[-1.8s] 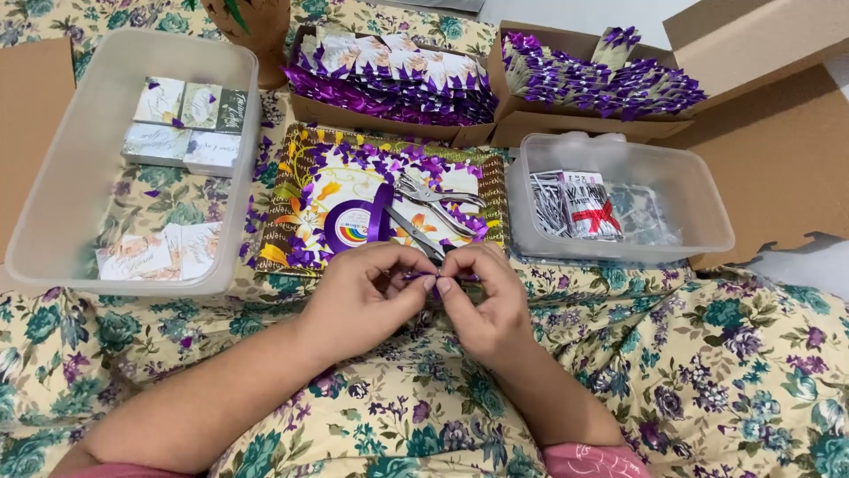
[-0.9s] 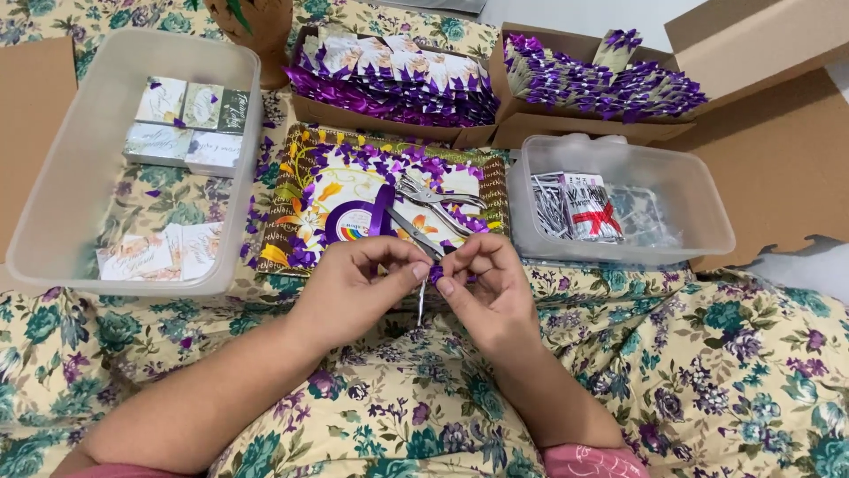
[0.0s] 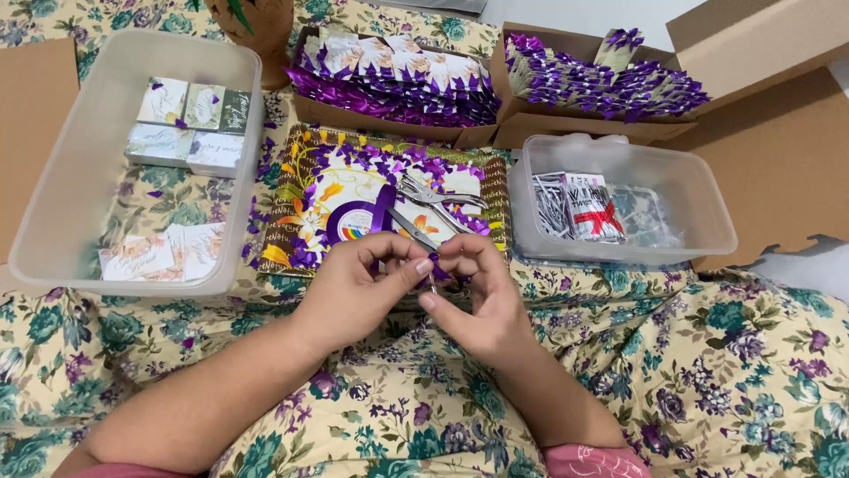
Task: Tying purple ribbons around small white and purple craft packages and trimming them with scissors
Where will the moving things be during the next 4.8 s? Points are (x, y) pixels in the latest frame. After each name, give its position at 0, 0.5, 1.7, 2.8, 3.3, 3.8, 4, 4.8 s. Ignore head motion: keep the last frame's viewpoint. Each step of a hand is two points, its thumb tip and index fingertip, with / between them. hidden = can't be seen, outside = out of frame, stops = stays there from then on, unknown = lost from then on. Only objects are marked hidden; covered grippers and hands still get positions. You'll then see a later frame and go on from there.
purple ribbon bow with twist tie: (434, 268) (434, 286) (434, 270) (438, 272) (441, 269) (424, 255) (422, 254) (424, 237)
left hand: (425, 269)/(426, 268) (417, 288)/(422, 291) (416, 283)/(416, 278) (423, 282)/(424, 285) (430, 268)/(430, 281) (411, 239)/(414, 246) (410, 239)/(412, 241) (233, 189)/(243, 174)
right hand: (424, 298)/(444, 250) (430, 302)/(450, 261) (433, 291)/(437, 276) (437, 290)/(444, 278) (430, 284)/(438, 277) (431, 277)/(435, 261) (425, 278)/(428, 274) (432, 266)/(436, 269)

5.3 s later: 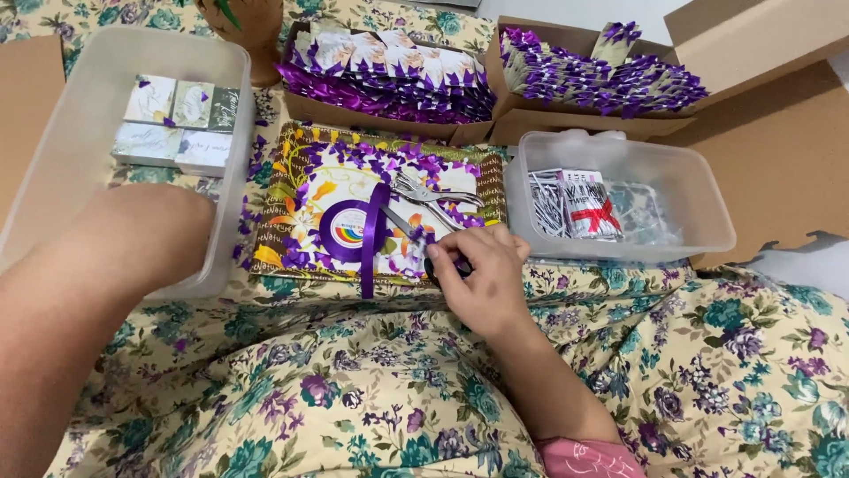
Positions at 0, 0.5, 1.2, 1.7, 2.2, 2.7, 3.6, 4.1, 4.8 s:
white floral gift tag: hidden hidden (279, 182) (401, 209) (377, 198) (386, 212) (388, 218) (352, 204) (378, 237)
metal hole punch pliers: (432, 199) (432, 199) (428, 192) (461, 208) (434, 239) (435, 246) (435, 245) (449, 203) (426, 192)
left hand: (182, 240)/(176, 243) (165, 238)/(173, 223) (242, 184)/(251, 134) (389, 227)/(383, 224) (389, 212)/(378, 217) (396, 220)/(388, 226) (394, 224)/(392, 228) (367, 214)/(356, 203) (387, 249)/(375, 215)
right hand: (432, 253)/(436, 251) (452, 231)/(451, 208) (443, 209)/(457, 194) (458, 227)/(460, 210) (426, 252)/(439, 233) (422, 248)/(443, 239) (438, 249)/(446, 242) (463, 223)/(459, 193) (439, 230)/(438, 229)

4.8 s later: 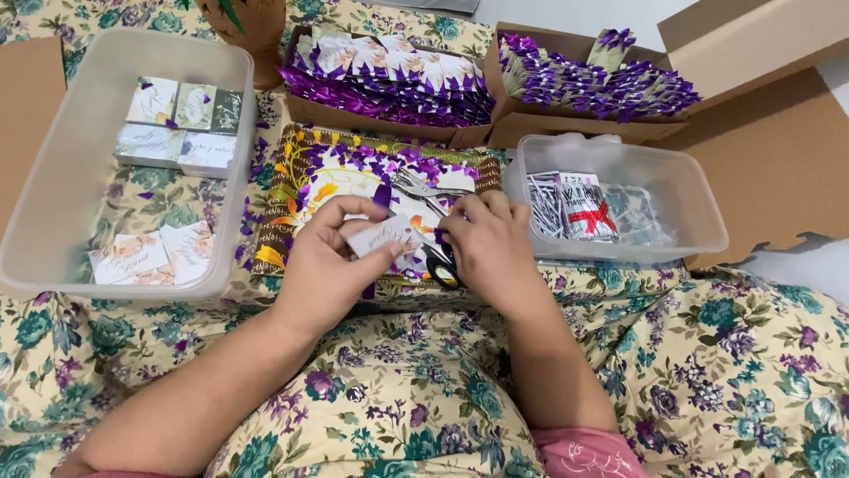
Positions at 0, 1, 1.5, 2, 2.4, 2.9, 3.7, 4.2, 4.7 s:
purple ribbon bow with twist tie: hidden (449, 222) (419, 238) (421, 245) (426, 248) stops
white floral gift tag: (385, 239) (407, 255) (409, 258) (413, 271) (411, 269) (414, 284) (413, 291) stops
left hand: (394, 251)/(382, 217) (404, 252)/(401, 223) (405, 254)/(401, 222) (413, 261)/(412, 241) (406, 248)/(407, 240) (412, 261)/(413, 254) (409, 265)/(413, 258) (408, 262)/(412, 257) (411, 268)/(412, 262)
right hand: (444, 233)/(443, 231) (463, 221)/(462, 225) (431, 235)/(436, 240) (432, 244)/(439, 247) (449, 246)/(432, 230) (432, 254)/(448, 210) (422, 258)/(423, 244) stops

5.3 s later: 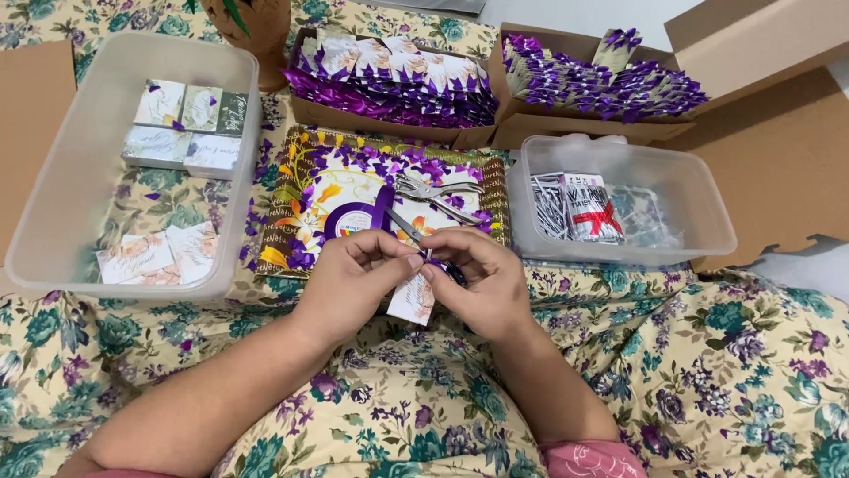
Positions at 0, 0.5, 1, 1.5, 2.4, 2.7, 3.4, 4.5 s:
purple ribbon bow with twist tie: (428, 258) (427, 257) (441, 272) (443, 283) (434, 272) (434, 269) (440, 273) (429, 264)
left hand: (412, 266)/(416, 262) (417, 266)/(420, 259) (423, 271)/(425, 264) (423, 284)/(428, 280) (420, 280)/(421, 273) (417, 279)/(421, 269) stops
right hand: (423, 270)/(427, 243) (428, 265)/(429, 247) (455, 248)/(434, 238) (437, 267)/(442, 241) (437, 267)/(439, 226) (436, 269)/(442, 232) (460, 247)/(446, 217) (431, 274)/(432, 260)

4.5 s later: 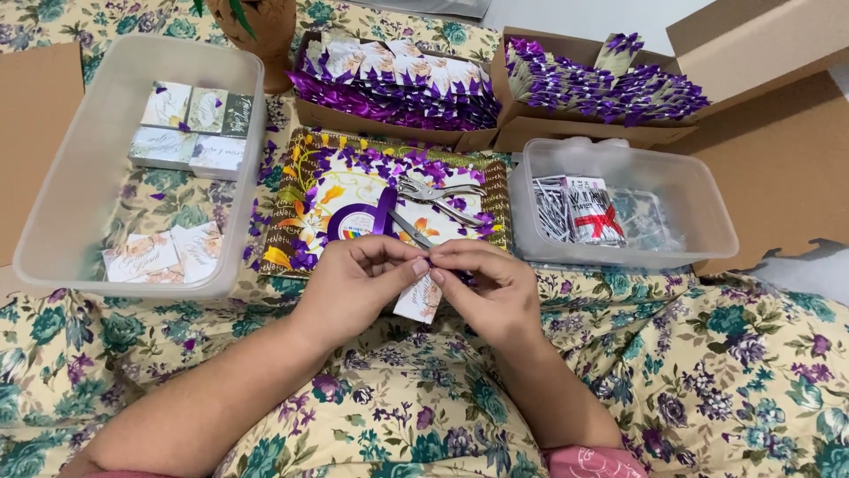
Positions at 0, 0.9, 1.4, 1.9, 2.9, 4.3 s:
purple ribbon bow with twist tie: (431, 266) (446, 280) (445, 287) (438, 276) (435, 273) (430, 264)
left hand: (420, 274)/(422, 265) (424, 281)/(428, 271) (422, 288)/(429, 282) (419, 283)/(422, 277) (422, 283)/(424, 274) (420, 283)/(422, 255)
right hand: (433, 275)/(434, 262) (450, 261)/(444, 250) (439, 268)/(453, 247) (436, 287)/(458, 240) (443, 280)/(439, 270) (444, 272)/(438, 264)

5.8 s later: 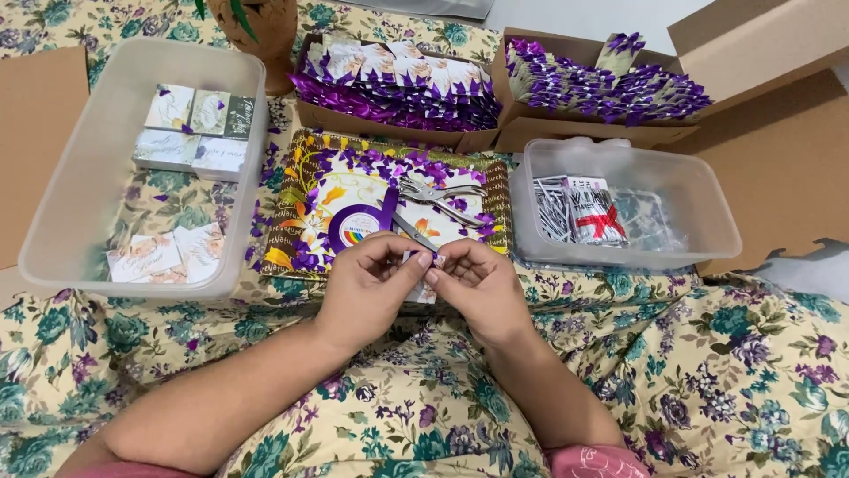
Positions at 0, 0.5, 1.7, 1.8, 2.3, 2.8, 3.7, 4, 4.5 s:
purple ribbon bow with twist tie: (432, 259) (437, 250) (445, 246) (442, 247) (450, 257) (443, 248) (483, 235) hidden hidden
white floral gift tag: (422, 285) (431, 279) (437, 268) (428, 267) (431, 265) (417, 253) (499, 239) (489, 127) (440, 67)
left hand: (427, 262)/(428, 257) (417, 261)/(427, 262) (417, 270)/(424, 265) (412, 264)/(421, 263) (405, 258)/(422, 264) (412, 261)/(423, 231) (365, 209)/(367, 184) (369, 219)/(371, 199) (371, 229)/(376, 208)
right hand: (428, 274)/(437, 262) (445, 256)/(448, 253) (455, 242)/(447, 236) (477, 238)/(461, 210) (465, 245)/(450, 252) (457, 249)/(442, 251) (493, 238)/(474, 244) (516, 132)/(511, 121) (463, 70)/(463, 67)

